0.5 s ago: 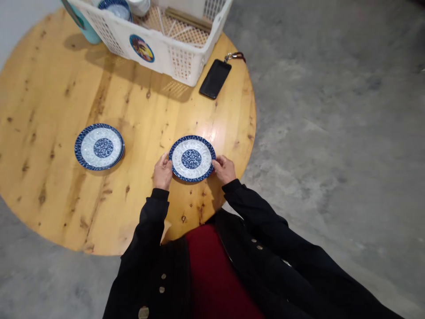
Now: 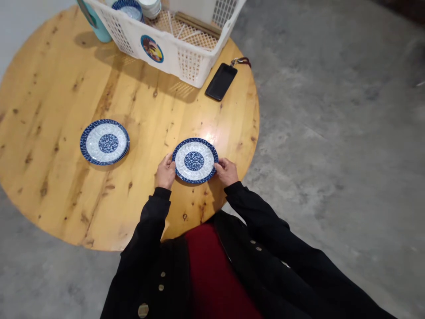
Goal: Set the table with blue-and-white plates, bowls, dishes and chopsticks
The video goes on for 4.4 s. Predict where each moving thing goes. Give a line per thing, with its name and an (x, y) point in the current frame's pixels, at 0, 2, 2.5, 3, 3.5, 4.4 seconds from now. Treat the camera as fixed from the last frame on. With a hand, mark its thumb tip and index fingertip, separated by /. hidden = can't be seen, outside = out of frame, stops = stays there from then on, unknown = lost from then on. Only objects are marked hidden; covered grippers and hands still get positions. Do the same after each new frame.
right hand: (214, 163)/(214, 165) (209, 169)/(212, 172) (239, 196)/(235, 196) (213, 207)/(212, 206) (150, 250)/(155, 242) (123, 211)/(126, 209)

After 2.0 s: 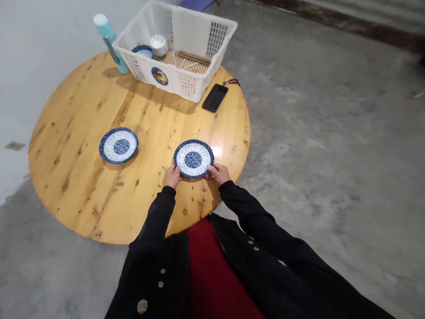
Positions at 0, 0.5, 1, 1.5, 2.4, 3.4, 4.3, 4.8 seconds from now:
blue-and-white plate: (119, 145) (119, 145) (119, 145) (119, 145) (119, 145) (122, 150) (121, 170) (118, 191)
right hand: (206, 166)/(210, 170) (234, 189)/(231, 192) (210, 199)/(210, 201) (153, 238)/(157, 234) (131, 203)/(134, 202) unknown

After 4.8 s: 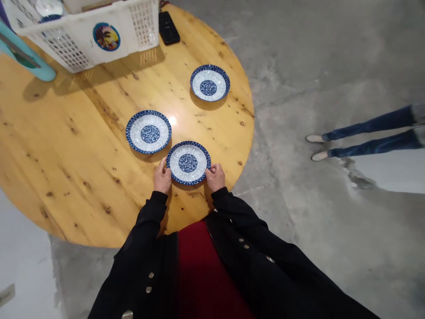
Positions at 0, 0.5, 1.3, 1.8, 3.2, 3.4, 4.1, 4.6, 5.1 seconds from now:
blue-and-white plate: (149, 132) (149, 132) (149, 132) (149, 132) (149, 132) (149, 132) (150, 132) (151, 130) (136, 155)
left hand: (171, 167)/(169, 157) (169, 166)/(169, 155) (173, 162)/(172, 155) (168, 165)/(169, 160) (133, 145)/(130, 142) (131, 146)/(128, 143) (131, 149)/(131, 149) (134, 142)/(132, 138) unknown
right hand: (207, 170)/(211, 169) (204, 169)/(206, 167) (226, 162)/(222, 167) (208, 168)/(208, 172) (203, 161)/(204, 162) (203, 163)/(205, 165) (207, 156)/(208, 163) (179, 132)/(176, 132) unknown

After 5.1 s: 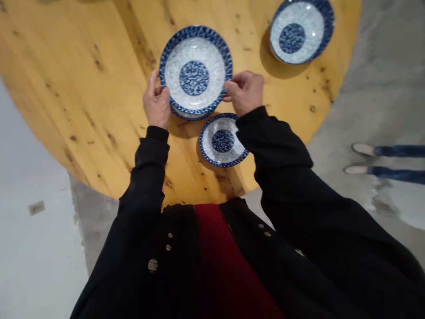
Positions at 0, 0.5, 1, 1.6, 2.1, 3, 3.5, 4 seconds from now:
blue-and-white plate: (168, 113) (143, 144) (115, 132) (110, 128) (110, 129) (110, 129) (110, 129) (127, 139)

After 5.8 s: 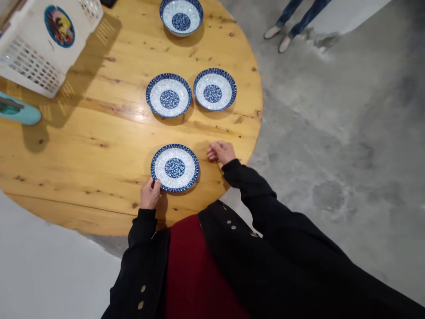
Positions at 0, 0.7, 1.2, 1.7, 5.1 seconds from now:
blue-and-white plate: (214, 90) (214, 90) (214, 90) (211, 88) (213, 100)
blue-and-white plate: (169, 96) (169, 96) (169, 96) (169, 96) (72, 171)
left hand: (159, 179)/(160, 183) (157, 180)/(158, 181) (155, 179)/(157, 182) (147, 179)/(149, 180) (54, 185)/(56, 192)
right hand: (208, 141)/(209, 145) (189, 171)/(190, 173) (193, 154)/(194, 158) (205, 109)/(208, 102) (92, 183)/(97, 182)

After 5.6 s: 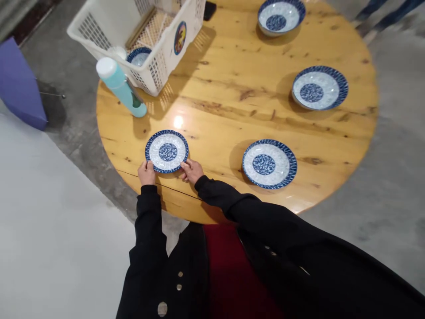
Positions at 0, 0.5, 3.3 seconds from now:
left hand: (150, 162)/(150, 168) (145, 175)/(148, 175) outside
right hand: (178, 163)/(181, 168) (186, 180)/(187, 181) unknown

